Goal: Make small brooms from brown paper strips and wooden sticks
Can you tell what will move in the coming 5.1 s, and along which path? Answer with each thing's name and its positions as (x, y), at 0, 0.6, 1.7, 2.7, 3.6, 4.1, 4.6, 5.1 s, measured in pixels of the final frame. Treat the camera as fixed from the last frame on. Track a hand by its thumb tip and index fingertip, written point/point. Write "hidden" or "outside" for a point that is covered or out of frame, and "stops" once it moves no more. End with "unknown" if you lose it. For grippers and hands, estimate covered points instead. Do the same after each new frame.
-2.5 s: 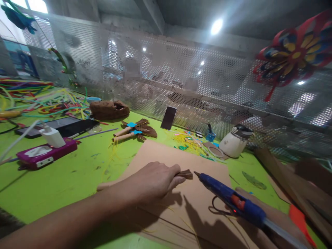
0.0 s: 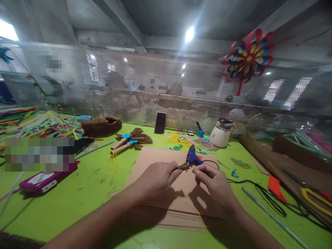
small brown paper broom with yellow string: (177, 169) (179, 174) (178, 178) (178, 181) (180, 183) (181, 185) (181, 186) (178, 190)
left hand: (181, 170)/(175, 176) (186, 176)/(179, 185) (190, 178)/(181, 186) (185, 184)/(180, 189) (186, 187)/(184, 188) (187, 189)/(186, 191) (186, 192)/(184, 192) (183, 196)/(180, 197)
right hand: (194, 170)/(197, 178) (191, 175)/(191, 181) (185, 182)/(187, 191) (187, 183)/(186, 183) (186, 185)/(187, 186) (189, 187)/(190, 184) (189, 189)/(191, 190) (187, 194)/(191, 197)

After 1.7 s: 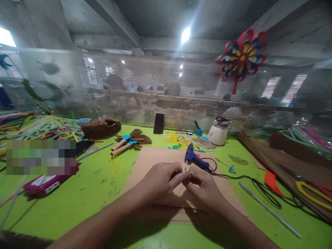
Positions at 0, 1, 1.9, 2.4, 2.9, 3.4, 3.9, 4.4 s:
small brown paper broom with yellow string: (176, 175) (177, 178) (179, 180) (179, 181) (179, 183) (176, 186) (177, 181) (147, 175)
left hand: (187, 174)/(180, 182) (182, 180)/(179, 185) (184, 183)/(183, 185) (185, 185)/(185, 187) (184, 187)/(182, 188) (181, 192)/(179, 193) (181, 185)/(177, 186) (172, 144)/(171, 146)
right hand: (183, 178)/(185, 187) (185, 179)/(184, 179) (184, 181)/(185, 183) (186, 183)/(187, 181) (186, 185)/(189, 186) (185, 190)/(189, 193) (189, 173)/(188, 182) (187, 174)/(189, 182)

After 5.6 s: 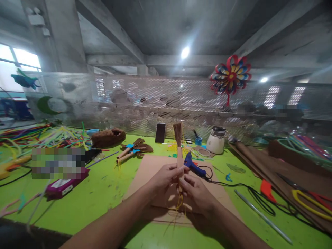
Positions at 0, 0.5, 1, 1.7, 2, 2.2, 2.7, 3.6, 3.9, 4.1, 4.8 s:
small brown paper broom with yellow string: (180, 158) (171, 155) (169, 150) (170, 149) (179, 153) (179, 154) (181, 155) (170, 155) stops
left hand: (185, 168)/(188, 171) (174, 158)/(179, 162) (172, 156)/(175, 160) (175, 156)/(177, 159) (183, 162)/(184, 166) (184, 164)/(186, 167) (182, 164)/(185, 165) (179, 161)/(177, 161) (179, 162)/(177, 162) (178, 161)/(178, 162) (177, 160)/(174, 161)
right hand: (181, 181)/(176, 183) (182, 178)/(181, 180) (174, 192)/(182, 201) (180, 180)/(178, 180) (173, 188)/(170, 186) (175, 194)/(172, 191) (174, 187)/(174, 196) unknown

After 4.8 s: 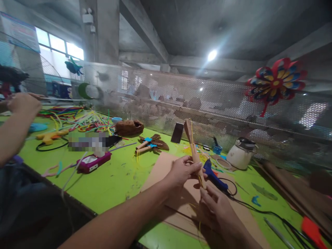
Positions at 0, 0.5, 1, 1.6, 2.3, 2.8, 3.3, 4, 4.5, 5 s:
left hand: (204, 164)/(199, 163) (204, 163)/(196, 162) (206, 164)/(199, 164) (204, 162)/(201, 164) (201, 160)/(202, 160) (203, 163)/(205, 165) (195, 156)/(195, 158) (209, 167)/(201, 165) (207, 162)/(207, 164) (197, 158)/(200, 161)
right hand: (201, 189)/(195, 191) (200, 192)/(191, 197) (200, 186)/(195, 191) (206, 186)/(194, 190) (212, 184)/(197, 185) (209, 182)/(201, 189) (209, 187)/(204, 191) (200, 182)/(196, 183) (210, 183)/(202, 186) (208, 186)/(205, 191)

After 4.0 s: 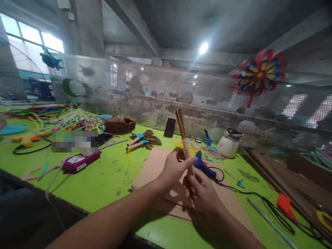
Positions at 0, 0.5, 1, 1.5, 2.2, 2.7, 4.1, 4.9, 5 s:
small brown paper broom with yellow string: (186, 147) (188, 147) (181, 146) (181, 147) (191, 150) (211, 163) stops
left hand: (196, 158)/(188, 156) (193, 153)/(194, 155) (185, 150)/(188, 153) (183, 151)/(187, 153) (193, 157)/(194, 162) (208, 178)/(203, 183) (195, 173)/(195, 171) (193, 169)/(196, 165) (194, 169)/(196, 165)
right hand: (187, 173)/(184, 173) (196, 173)/(189, 176) (195, 176)/(193, 181) (191, 175)/(192, 185) (200, 167)/(196, 162) (225, 157)/(211, 157) (255, 152)/(240, 150) (247, 161)/(247, 146) (245, 161)/(246, 147)

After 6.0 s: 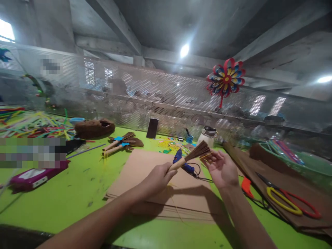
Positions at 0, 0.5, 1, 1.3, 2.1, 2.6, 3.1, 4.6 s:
small brown paper broom with yellow string: (181, 163) (169, 144) (139, 147) (131, 158) (132, 155) (123, 158) (140, 169) hidden
left hand: (176, 170)/(173, 176) (173, 148)/(173, 153) (142, 150)/(143, 153) (138, 162)/(138, 163) (132, 167)/(138, 165) (123, 170)/(123, 170) (143, 168)/(135, 176) (164, 158)/(162, 157)
right hand: (218, 151)/(212, 150) (158, 187)/(154, 180) outside outside (162, 197)/(160, 182) unknown

